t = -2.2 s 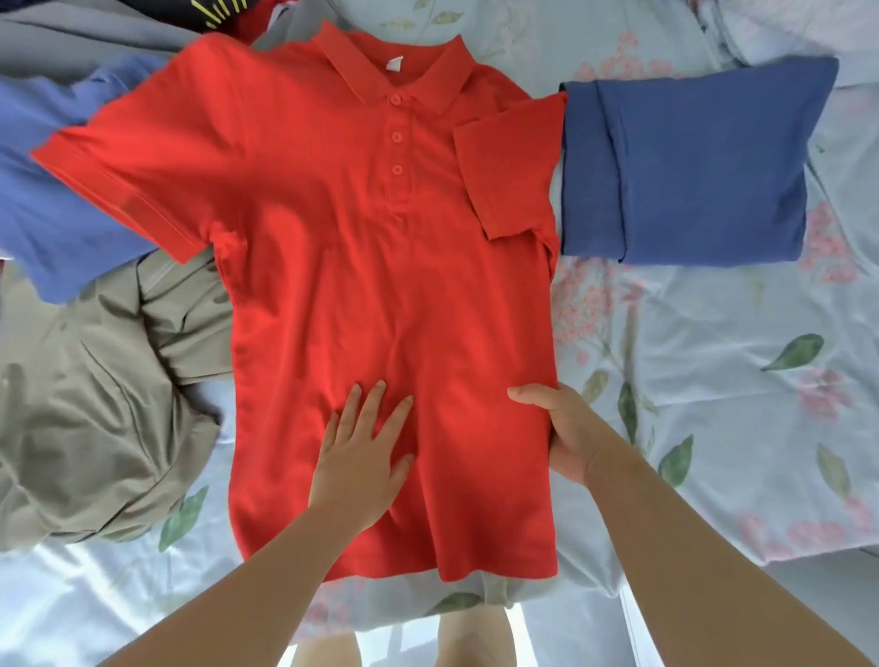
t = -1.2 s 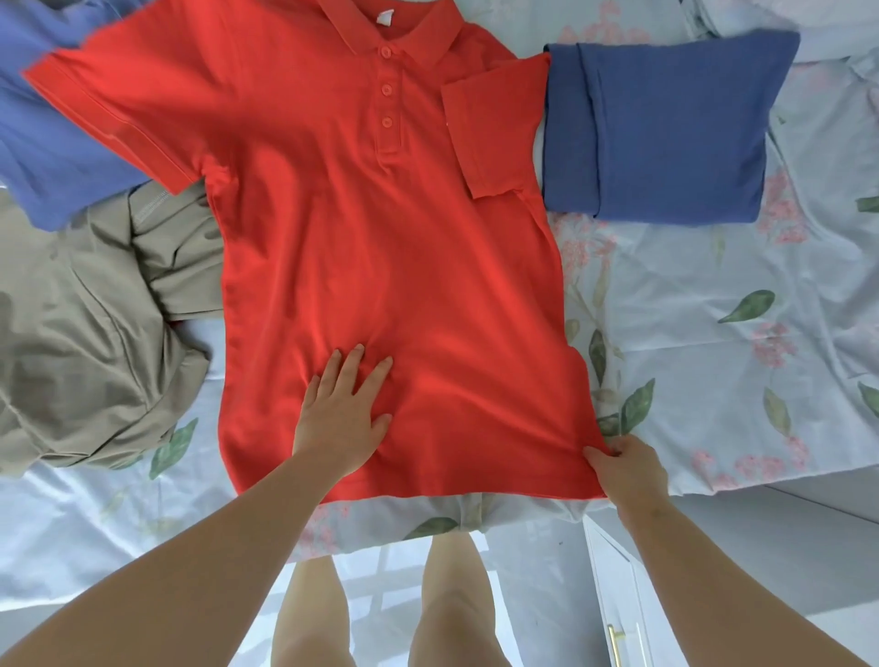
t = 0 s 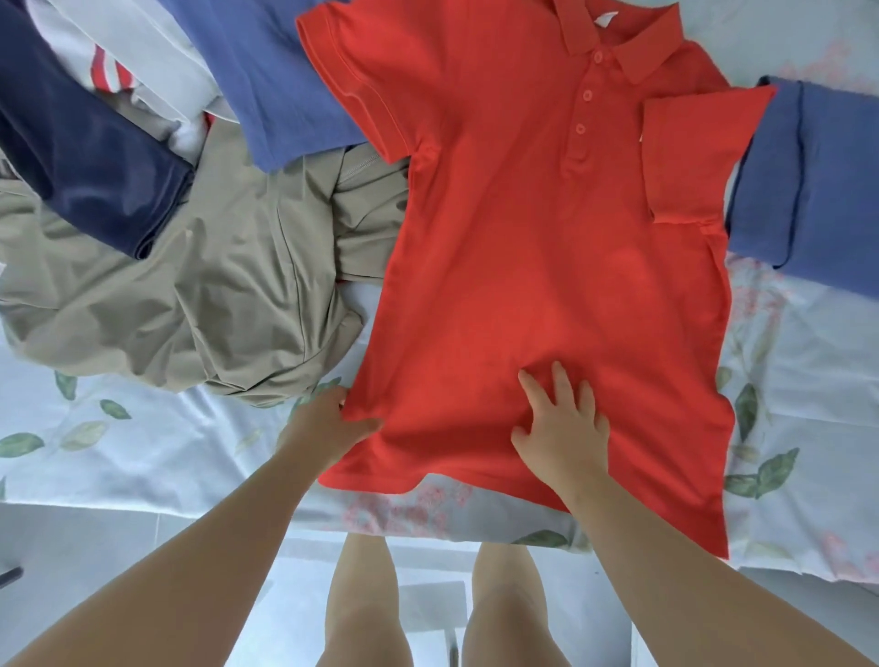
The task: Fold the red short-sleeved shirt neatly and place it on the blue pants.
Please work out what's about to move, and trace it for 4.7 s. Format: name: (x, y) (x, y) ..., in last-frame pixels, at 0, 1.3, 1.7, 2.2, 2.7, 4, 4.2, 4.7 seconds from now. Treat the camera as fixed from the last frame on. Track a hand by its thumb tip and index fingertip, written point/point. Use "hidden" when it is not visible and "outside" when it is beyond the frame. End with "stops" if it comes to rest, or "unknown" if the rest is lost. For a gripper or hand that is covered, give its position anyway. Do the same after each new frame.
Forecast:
red polo shirt: (556, 261) (556, 269) (535, 253) (540, 223) (557, 208) (578, 291) (605, 301) (586, 250)
left hand: (379, 417)/(356, 410) (384, 423)/(356, 408) (411, 245)/(377, 230) (394, 57)/(350, 88) (474, 62)/outside (708, 161)/(690, 138) (735, 177)/(685, 155) (638, 125)/(674, 102)
right hand: (520, 420)/(524, 368) (560, 418)/(550, 397) (527, 301)/(545, 246) (504, 274)/(539, 226) (489, 273)/(543, 229) (696, 236)/(703, 228) (699, 239)/(697, 231) (647, 215)/(660, 167)

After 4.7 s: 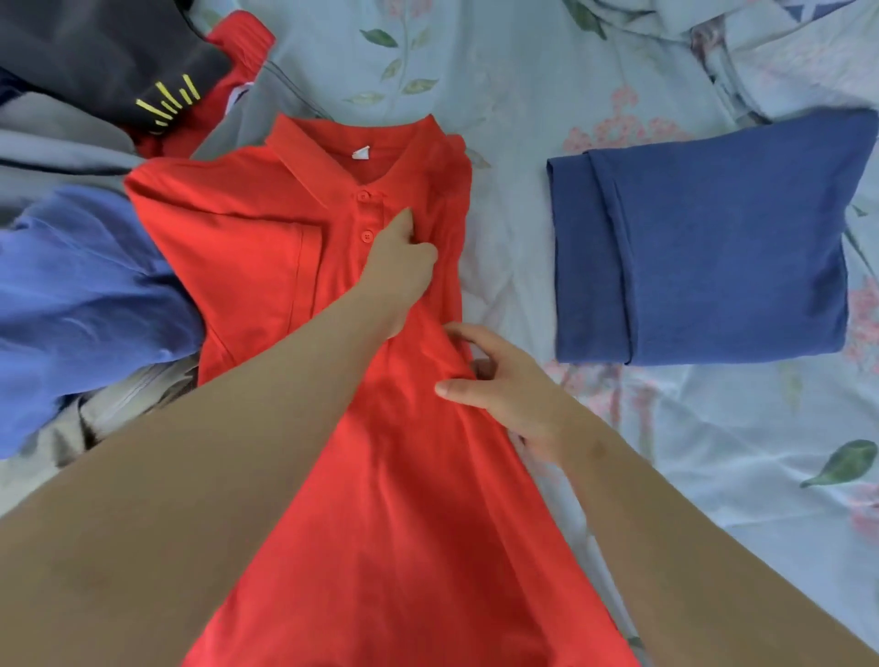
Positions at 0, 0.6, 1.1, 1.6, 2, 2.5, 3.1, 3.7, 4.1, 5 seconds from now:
red polo shirt: (391, 426) (310, 366) (314, 410) (283, 442) (288, 432) (296, 437) (333, 461) (344, 455) (345, 450) (321, 469)
left hand: (417, 264)/(442, 233) (215, 278)/(180, 202) (238, 404)/(223, 392) (214, 507)/(199, 511) (198, 576)/(201, 573) (206, 638)/(190, 628) (281, 549)/(252, 525) (245, 449)/(244, 447) (262, 394)/(252, 381) (234, 563)/(234, 559)
right hand: (423, 393)/(424, 333) (227, 449)/(224, 364) (317, 530)/(324, 492) outside/(196, 627) outside/(323, 644) (368, 645)/(378, 660) (390, 591)/(427, 562) (411, 445)/(419, 438) (398, 402)/(404, 404) (403, 562)/(387, 539)

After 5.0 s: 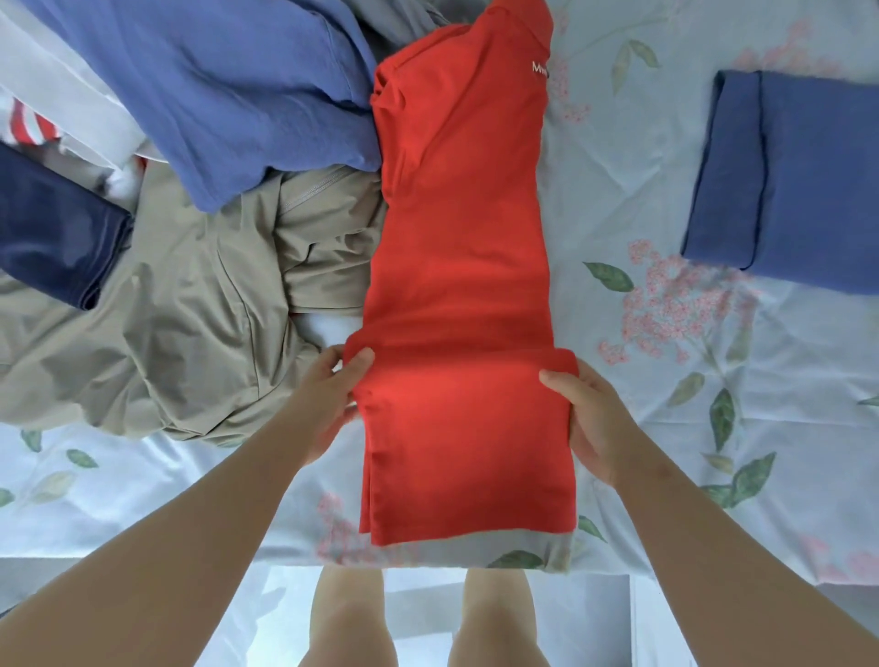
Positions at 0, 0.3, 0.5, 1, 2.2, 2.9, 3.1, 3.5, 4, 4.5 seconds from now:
red polo shirt: (464, 296) (464, 303) (467, 241) (474, 234) (505, 269) (529, 261) (539, 302) (529, 322) (562, 247) (551, 345)
left hand: (377, 356)/(377, 353) (384, 366)/(386, 364) (364, 259)/(374, 258) (432, 284)/(391, 234) (487, 241)/(434, 243) (514, 267)/(501, 250) (521, 325)/(493, 293) (526, 322)/(497, 307) (534, 184)/(527, 169) (520, 335)/(506, 338)
right hand: (534, 376)/(522, 356) (519, 422)/(513, 408) (545, 297)/(539, 284) (524, 292)/(544, 249) (566, 220)/(580, 228) (587, 269)/(587, 263) (604, 328)/(601, 314) (608, 349)/(613, 341) (701, 195)/(688, 186) (681, 347)/(667, 342)

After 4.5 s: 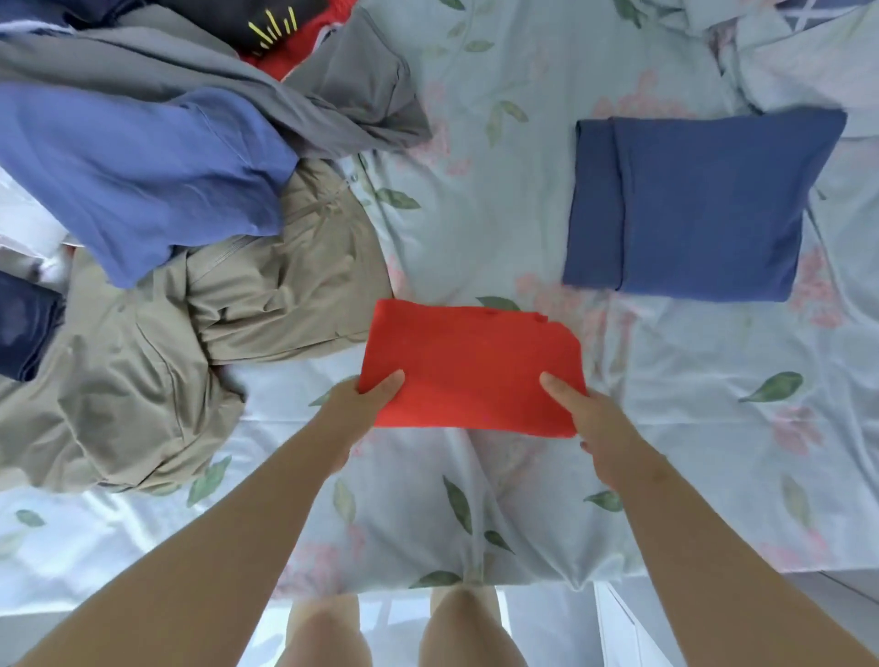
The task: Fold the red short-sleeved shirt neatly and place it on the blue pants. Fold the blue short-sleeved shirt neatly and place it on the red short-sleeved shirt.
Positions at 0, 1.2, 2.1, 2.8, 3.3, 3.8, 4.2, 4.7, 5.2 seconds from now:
red polo shirt: (474, 369) (611, 254) (666, 209) (701, 203) stops
blue short-sleeved shirt with leaf embroidery: (151, 172) (151, 172) (151, 172) (151, 172) (167, 173) (121, 260) (190, 320) (165, 312) (175, 263)
left hand: (403, 369)/(401, 371) (555, 203)/(520, 207) (657, 218)/(649, 179) (369, 285)/(374, 263) (136, 214)/(138, 220) outside outside unknown
right hand: (541, 367)/(542, 362) (698, 218)/(704, 231) (702, 203)/(739, 175) (440, 264)/(459, 222) (254, 272)/(279, 236) outside (82, 174)/(0, 237) outside unknown

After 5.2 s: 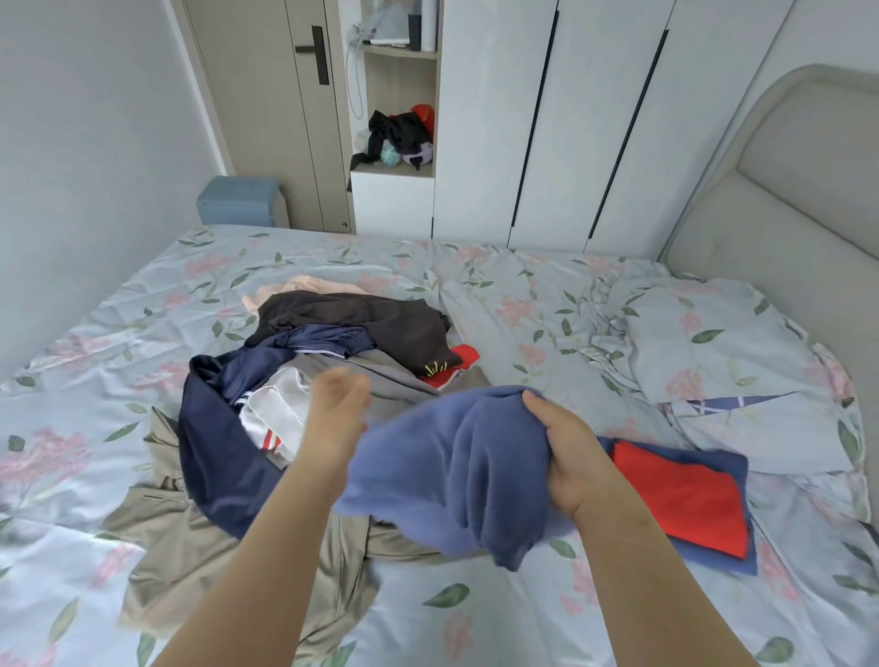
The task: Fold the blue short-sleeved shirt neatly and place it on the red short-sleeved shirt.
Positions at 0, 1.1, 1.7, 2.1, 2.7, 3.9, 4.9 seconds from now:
blue short-sleeved shirt with leaf embroidery: (460, 474) (486, 492) (500, 461) (426, 418) (468, 385) (445, 488) (433, 488)
left hand: (363, 376)/(355, 371) (443, 355)/(433, 374) (493, 391)/(481, 394) (392, 297)/(407, 294) (427, 275)/(449, 279) (447, 345)/(451, 342) (454, 396)/(456, 381)
right hand: (516, 393)/(494, 397) (503, 386)/(497, 391) (532, 344)/(534, 342) (502, 449)/(500, 453) (483, 424)/(480, 429) (528, 352)/(508, 347) (476, 388)/(494, 385)

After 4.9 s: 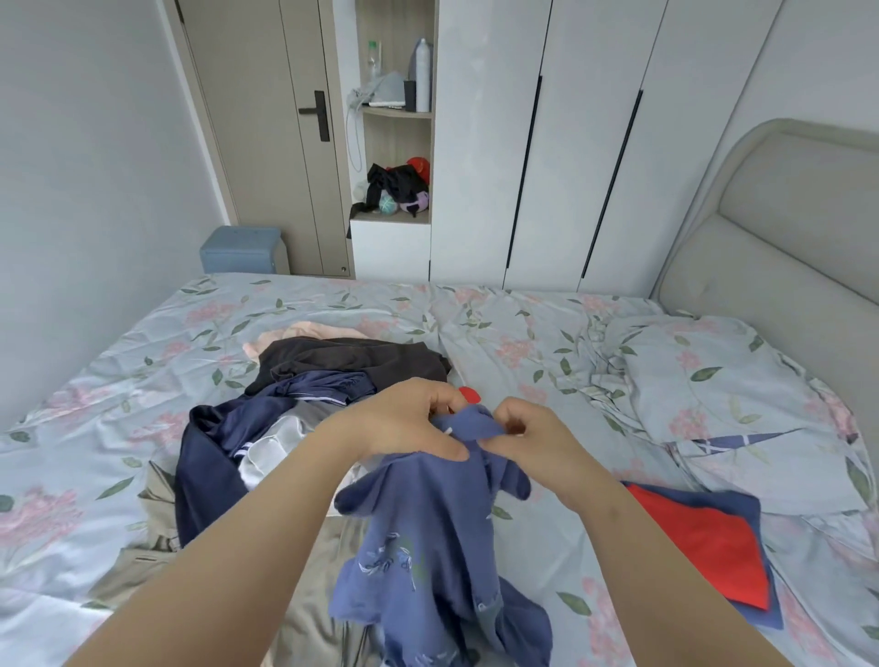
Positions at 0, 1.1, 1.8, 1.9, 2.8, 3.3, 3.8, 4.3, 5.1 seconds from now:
blue short-sleeved shirt with leaf embroidery: (439, 543) (446, 432) (480, 484) (487, 502) outside outside (545, 594) (527, 587) (547, 590)
left hand: (461, 450)/(463, 436) (339, 269)/(321, 285) (378, 317)/(381, 327) (386, 334)/(384, 352) (158, 471)/(163, 500) (345, 425)/(367, 439) (458, 439)/(472, 440) (471, 485)/(457, 460) (433, 543)/(429, 531)
right hand: (482, 441)/(500, 439) (579, 344)/(586, 341) (573, 417)/(594, 432) (620, 411)/(635, 427) outside (831, 532)/(833, 539) (622, 456)/(633, 463) (565, 493)/(579, 471) (462, 535)/(471, 512)

